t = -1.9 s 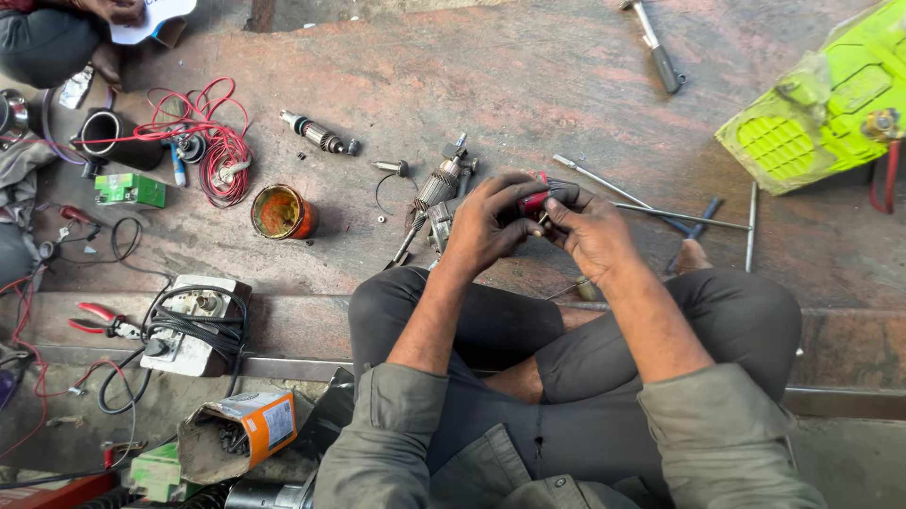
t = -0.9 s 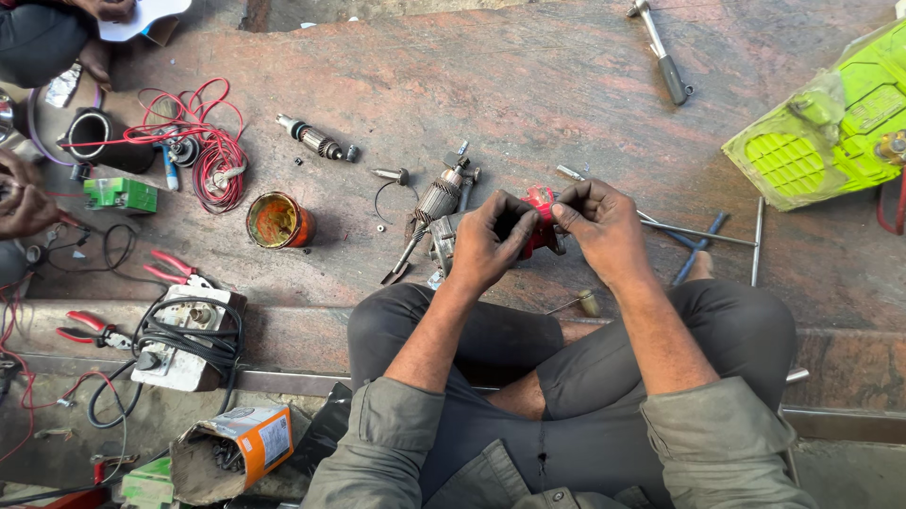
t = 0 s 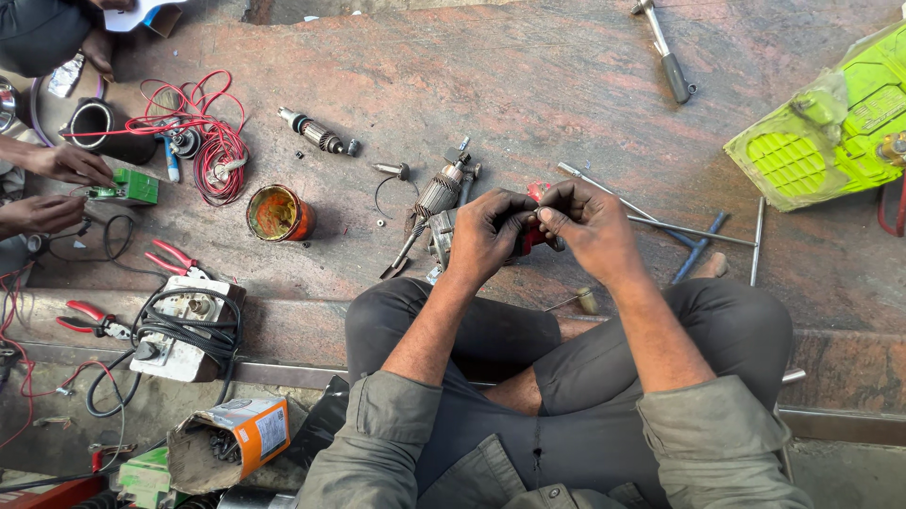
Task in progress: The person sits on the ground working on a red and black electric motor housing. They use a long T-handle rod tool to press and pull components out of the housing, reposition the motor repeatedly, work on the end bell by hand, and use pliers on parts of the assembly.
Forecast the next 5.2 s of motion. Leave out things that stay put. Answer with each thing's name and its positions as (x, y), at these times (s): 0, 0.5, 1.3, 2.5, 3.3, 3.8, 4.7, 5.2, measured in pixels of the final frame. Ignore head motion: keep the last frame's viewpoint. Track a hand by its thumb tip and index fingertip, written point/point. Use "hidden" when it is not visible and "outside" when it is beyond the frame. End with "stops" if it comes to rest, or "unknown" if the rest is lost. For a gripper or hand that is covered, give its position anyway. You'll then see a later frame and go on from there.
red and black motor housing: (529, 226) (527, 223) (532, 226) (508, 222) (509, 218) stops
left hand: (528, 215)/(529, 200) (531, 215)/(528, 176) (530, 209)/(527, 195) (507, 234)/(504, 180) (515, 230)/(511, 178) stops
right hand: (541, 213)/(541, 204) (535, 211)/(539, 201) (544, 213)/(542, 197) (544, 220)/(555, 204) (542, 217)/(551, 199) (533, 217)/(554, 199) stops

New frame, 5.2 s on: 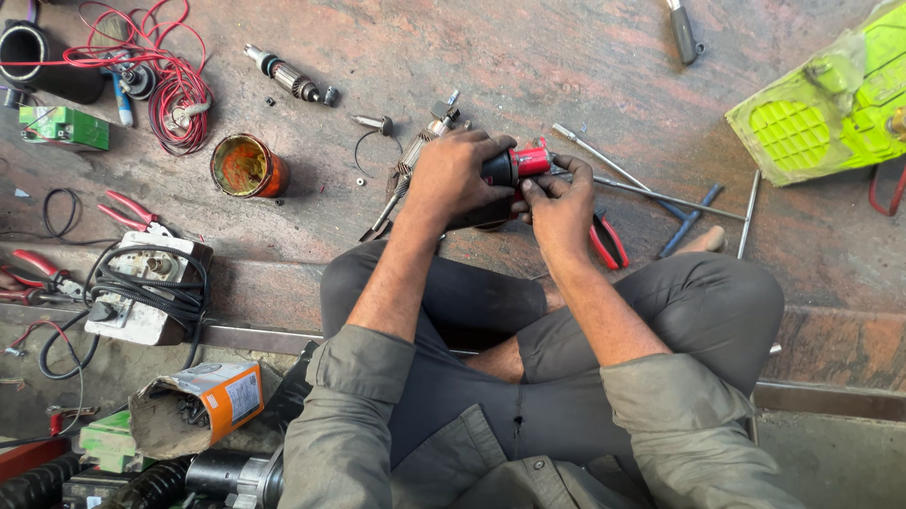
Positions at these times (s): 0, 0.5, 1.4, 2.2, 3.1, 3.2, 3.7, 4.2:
long silver T-handle wrench: (668, 198) (668, 198) (668, 198) (668, 198) (661, 212) (663, 204) (625, 155) (612, 168)
right hand: (527, 182)/(554, 162) (528, 184)/(557, 162) (525, 185)/(547, 166) (523, 180)/(547, 159) (708, 199)/(699, 197) (725, 192)/(712, 186) (714, 122)/(706, 120) (687, 148)/(677, 146)

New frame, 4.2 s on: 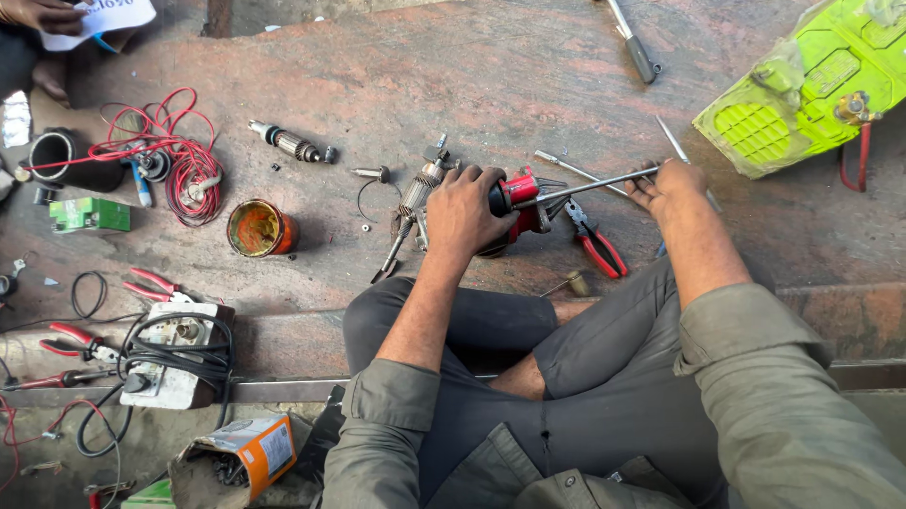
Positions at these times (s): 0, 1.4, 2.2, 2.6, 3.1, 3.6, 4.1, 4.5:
left hand: (513, 214)/(499, 175) (517, 215)/(500, 180) (489, 224)/(503, 176) (492, 212)/(504, 178) stops
right hand: (663, 157)/(654, 156) (648, 141)/(641, 150) (641, 155)/(677, 144) (665, 128)/(673, 120) (690, 142)/(684, 154) (687, 144)/(691, 142) (703, 179)/(679, 157) (695, 162)/(691, 169)

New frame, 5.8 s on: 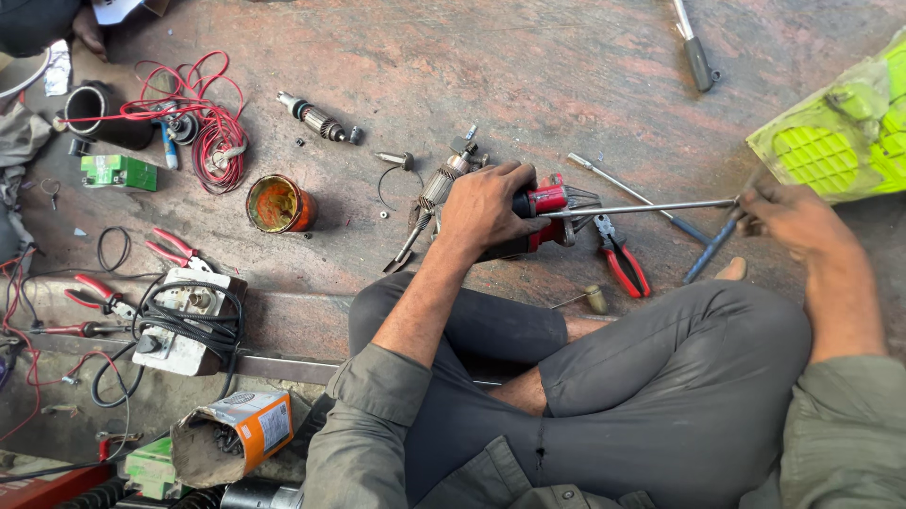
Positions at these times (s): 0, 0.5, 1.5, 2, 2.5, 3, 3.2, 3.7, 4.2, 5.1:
long silver T-handle wrench: (640, 208) (644, 201) (631, 205) (627, 209) (624, 210) (626, 204) (624, 208) (630, 214) (633, 206) (656, 196)
left hand: (543, 220)/(524, 185) (542, 223)/(524, 187) (541, 224)/(522, 188) (539, 223)/(523, 182) (539, 226)/(524, 181) (540, 227)/(525, 180) (539, 225)/(523, 187) (539, 228)/(532, 184) (534, 224)/(531, 189) (544, 221)/(544, 166)
right hand: (736, 188)/(728, 196) (754, 202)/(733, 175) (736, 181)/(728, 186) (735, 199)/(719, 190) (725, 184)/(728, 181) (728, 182)/(720, 179) (731, 181)/(727, 191) (740, 188)/(736, 204) (750, 203)/(731, 185) (751, 172)/(741, 168)

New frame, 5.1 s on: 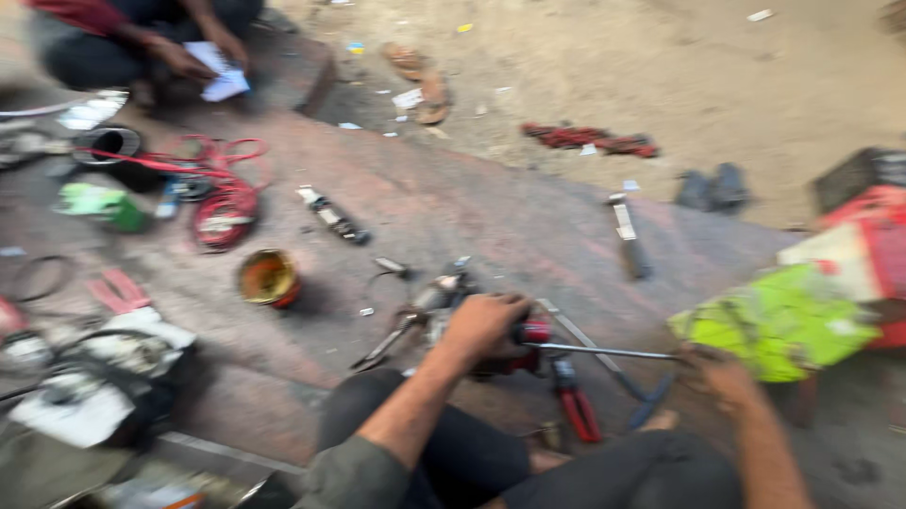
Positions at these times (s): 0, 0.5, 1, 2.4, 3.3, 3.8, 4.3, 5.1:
long silver T-handle wrench: (604, 351) (609, 353) (606, 356) (593, 352) (623, 399) (618, 326) (593, 340) (597, 338)
left hand: (521, 349)/(528, 301) (524, 351)/(520, 312) (525, 345)/(520, 311) (501, 346)/(502, 318) (507, 359)/(521, 335) (512, 374)/(522, 326) stops
right hand: (677, 346)/(668, 341) (689, 358)/(675, 347) (682, 350)/(675, 354) (658, 323)/(658, 351) (719, 335)/(707, 349) (739, 287)/(725, 304) (685, 292)/(682, 316) (666, 304)/(658, 302)

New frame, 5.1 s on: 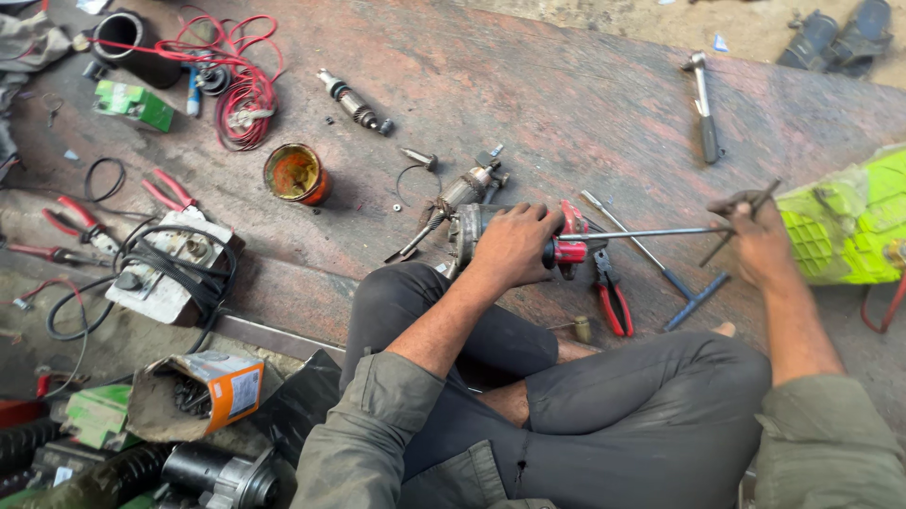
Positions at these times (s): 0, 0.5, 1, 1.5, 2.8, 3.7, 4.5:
long silver T-handle wrench: (644, 233) (659, 235) (658, 240) (642, 264) stops
left hand: (549, 267)/(554, 222) (556, 268)/(565, 218) (555, 267)/(573, 224) (533, 258)/(550, 231) stops
right hand: (735, 194)/(725, 192) (716, 226)/(710, 209) (709, 225)/(700, 209) (711, 264)/(699, 260) (726, 294)/(716, 267) (722, 294)/(718, 279) (721, 288)/(728, 256)

